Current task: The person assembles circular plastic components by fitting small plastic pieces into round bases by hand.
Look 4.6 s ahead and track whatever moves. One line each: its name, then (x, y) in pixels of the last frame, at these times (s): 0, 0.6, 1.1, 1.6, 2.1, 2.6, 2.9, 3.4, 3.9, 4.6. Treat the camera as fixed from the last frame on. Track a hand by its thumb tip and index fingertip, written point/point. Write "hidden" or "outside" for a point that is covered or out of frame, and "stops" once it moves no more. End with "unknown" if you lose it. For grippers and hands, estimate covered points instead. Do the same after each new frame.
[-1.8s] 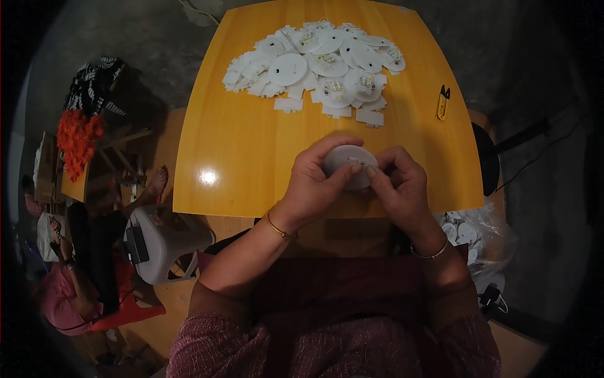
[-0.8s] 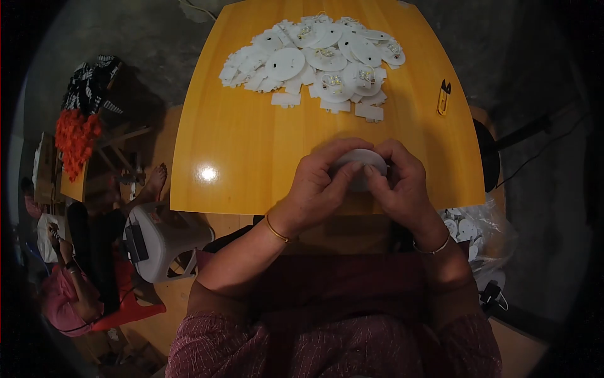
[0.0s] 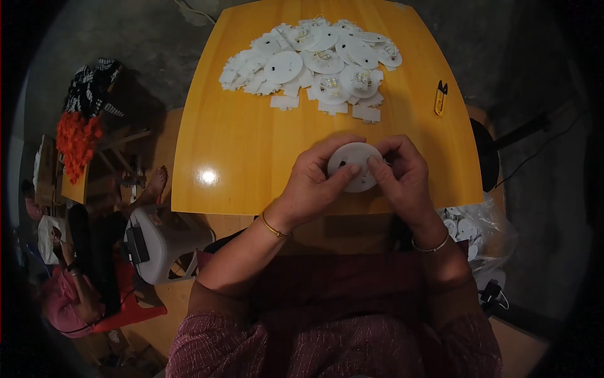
left hand: (358, 166)/(359, 139) (355, 165)/(359, 146) (355, 166)/(357, 145) (354, 166)/(357, 150) (355, 168)/(361, 153) (353, 167)/(357, 149) (352, 163)/(357, 144) (349, 166)/(359, 153) (349, 163)/(356, 145) (357, 168)/(360, 144)
right hand: (370, 160)/(377, 155) (364, 168)/(374, 165) (367, 169)/(377, 170) (367, 165)/(375, 161) (366, 170)/(375, 167) (365, 169)/(375, 168) (364, 168)/(374, 161) (363, 174)/(372, 166) (362, 170)/(375, 170) (370, 163)/(374, 157)

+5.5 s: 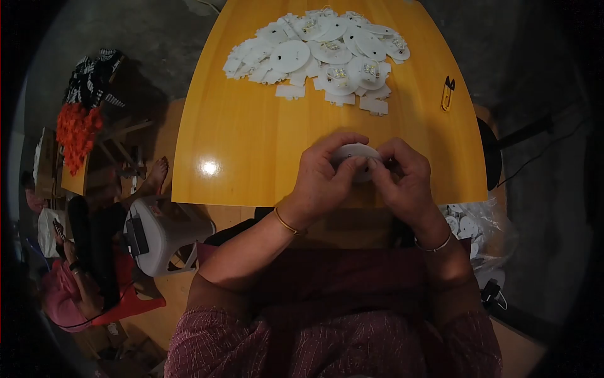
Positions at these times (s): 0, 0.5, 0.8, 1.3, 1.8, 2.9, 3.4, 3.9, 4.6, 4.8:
round white plastic base: (356, 162) (355, 152) (355, 159) (351, 161) (361, 147) (353, 159) (353, 160) (358, 148) (363, 156) (363, 158)
left hand: (361, 159)/(366, 142) (358, 149)/(359, 129) (363, 156)/(366, 140) (358, 158)/(362, 143) (354, 147)/(357, 127) (360, 160)/(363, 141) (357, 158)/(359, 142) (356, 153)/(359, 125) (361, 160)/(365, 132) (361, 163)/(365, 139)
right hand: (372, 163)/(380, 163) (376, 154)/(384, 155) (374, 160)/(380, 157) (370, 166)/(378, 168) (381, 149)/(386, 149) (371, 164)/(376, 157) (371, 165)/(377, 160) (374, 156)/(379, 144) (368, 163)/(372, 147) (369, 164)/(373, 149)

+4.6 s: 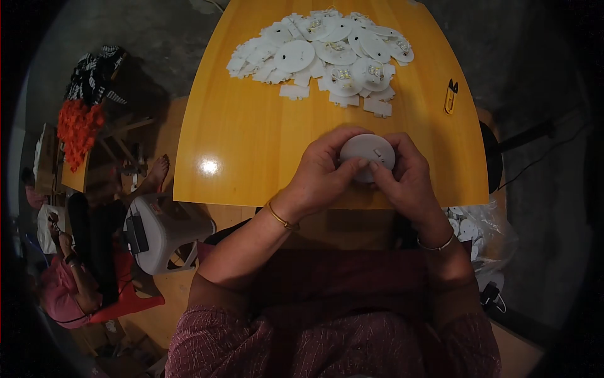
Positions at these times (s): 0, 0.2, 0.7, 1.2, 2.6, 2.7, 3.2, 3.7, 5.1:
round white plastic base: (367, 158) (367, 160) (366, 158) (358, 148) (362, 161) (356, 155) (359, 160) (359, 163) (480, 236)
left hand: (365, 162)/(370, 134) (365, 165)/(369, 141) (364, 159)/(365, 135) (355, 143)/(356, 129) (364, 162)/(368, 140) (362, 156)/(362, 133) (363, 158)/(363, 134) (362, 160)/(367, 147) (364, 151)/(366, 141)
right hand: (372, 165)/(376, 149) (373, 166)/(377, 151) (372, 162)/(377, 150) (376, 159)/(379, 143) (374, 164)/(380, 145) (371, 161)/(380, 142) (376, 162)/(381, 155) (374, 165)/(380, 161) (488, 239)/(488, 241)

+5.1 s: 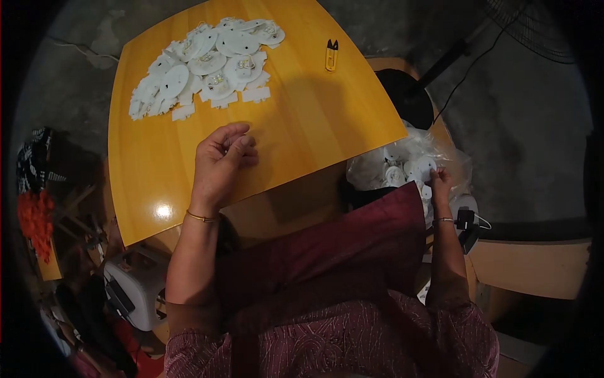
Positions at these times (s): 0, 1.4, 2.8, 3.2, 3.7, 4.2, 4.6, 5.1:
round white plastic base: (244, 69) (242, 69) (254, 138) (245, 141) (247, 147) (242, 133) (252, 143) (253, 147)
left hand: (246, 137)/(248, 128) (261, 157)/(256, 144) (248, 138)/(251, 127) (245, 140)/(244, 123) (249, 145)/(248, 128) (236, 137)/(229, 110) (246, 141)/(243, 119) (250, 142)/(253, 126)
right hand: (434, 169)/(436, 171) (243, 85)/(236, 59) (266, 131)/(264, 117) (262, 135)/(264, 125) (264, 145)/(269, 137) (257, 134)/(262, 129) stops

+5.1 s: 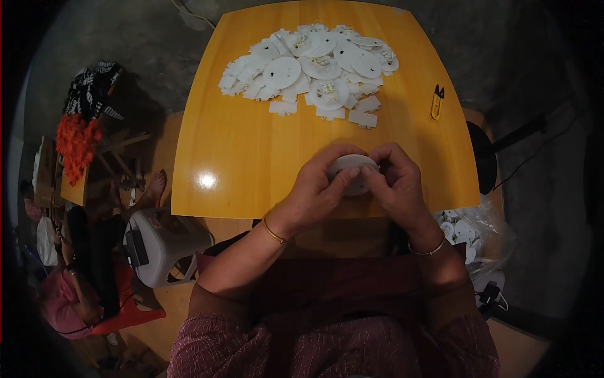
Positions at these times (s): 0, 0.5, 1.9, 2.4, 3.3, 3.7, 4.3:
round white plastic base: (353, 174) (353, 179) (349, 175) (353, 179) (355, 178) (350, 162) (355, 175)
left hand: (358, 172)/(364, 156) (355, 175)/(366, 159) (355, 172)/(364, 156) (357, 181)/(366, 165) (353, 179)/(362, 161) (352, 167)/(352, 138) (357, 173)/(365, 154)
right hand: (364, 169)/(370, 163) (366, 179)/(373, 175) (366, 172)/(372, 166) (366, 179)/(376, 171) (364, 180)/(375, 174) (368, 166)/(377, 166) (364, 172)/(368, 165)

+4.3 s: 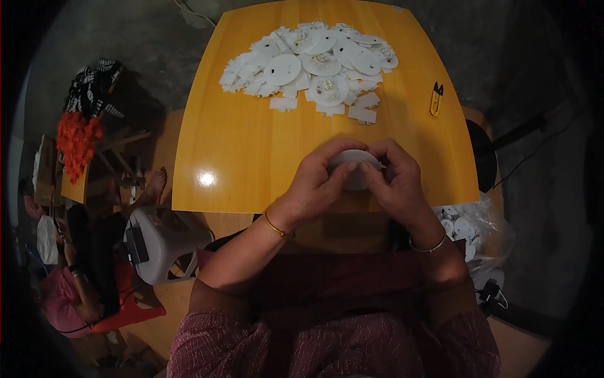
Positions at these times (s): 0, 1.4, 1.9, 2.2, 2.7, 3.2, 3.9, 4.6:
right hand: (363, 166)/(367, 159) (374, 156)/(379, 153) (369, 161)/(377, 154) (373, 165)/(380, 158) (369, 169)/(375, 161) (368, 167)/(375, 164) (369, 171)/(371, 170) (371, 166)/(376, 162)

